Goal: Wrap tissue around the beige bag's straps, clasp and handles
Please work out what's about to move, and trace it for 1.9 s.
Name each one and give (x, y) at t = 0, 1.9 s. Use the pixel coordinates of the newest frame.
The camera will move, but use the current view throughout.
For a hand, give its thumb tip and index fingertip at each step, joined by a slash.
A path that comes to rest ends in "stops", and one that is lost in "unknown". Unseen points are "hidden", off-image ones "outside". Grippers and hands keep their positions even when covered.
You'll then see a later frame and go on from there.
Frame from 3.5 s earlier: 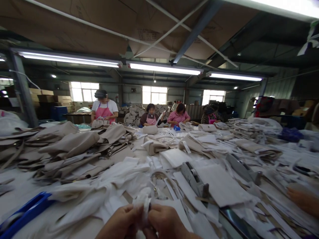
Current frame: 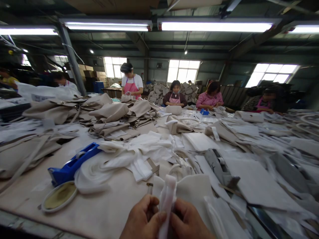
beige bag with tissue-wrapped straps: (182, 209) (184, 218)
left hand: (164, 212)/(163, 211) (168, 220)/(165, 235)
right hand: (164, 214)/(164, 219) (224, 199)/(222, 194)

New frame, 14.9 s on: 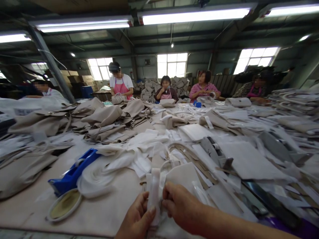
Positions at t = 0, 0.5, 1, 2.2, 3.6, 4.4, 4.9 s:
beige bag with tissue-wrapped straps: (173, 202) hidden hidden (171, 204) (163, 198) (167, 198) (169, 197)
small white tissue strip: (160, 194) (164, 191) (167, 189) (162, 205) (146, 212) (148, 216) (154, 216)

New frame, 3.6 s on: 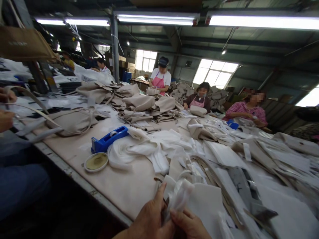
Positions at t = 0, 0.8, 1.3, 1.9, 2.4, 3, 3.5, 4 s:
beige bag with tissue-wrapped straps: (190, 209) (194, 211) (198, 211) (198, 212) (195, 215) (194, 217) (195, 219) (193, 220)
small white tissue strip: (168, 211) (170, 216) (178, 221) (177, 212) (177, 217) hidden hidden (187, 218)
left hand: (175, 219)/(165, 183) (177, 223)/(163, 181) (169, 199)/(167, 196) (185, 222)/(179, 204) (181, 220)/(176, 206) (178, 228)/(184, 212) (186, 223)/(188, 214) (184, 225)/(184, 220)
right hand: (171, 212)/(164, 205) (174, 211)/(167, 208) (180, 205)/(173, 208) (180, 206)/(168, 205) outside/(186, 229) (175, 214)/(173, 222) (179, 219)/(180, 228) (187, 189)/(187, 204)

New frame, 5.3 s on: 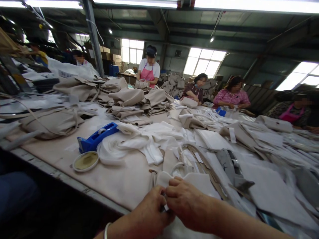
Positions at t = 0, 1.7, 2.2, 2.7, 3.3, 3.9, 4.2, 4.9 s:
beige bag with tissue-wrapped straps: (183, 204) hidden hidden hidden (192, 201) (193, 204) (193, 202) (194, 198)
small white tissue strip: (166, 206) hidden hidden hidden (174, 199) (174, 200) (175, 199) (174, 197)
piece of clear tape: hidden hidden (243, 187) (226, 182) (176, 200) (176, 202) (176, 201) (175, 198)

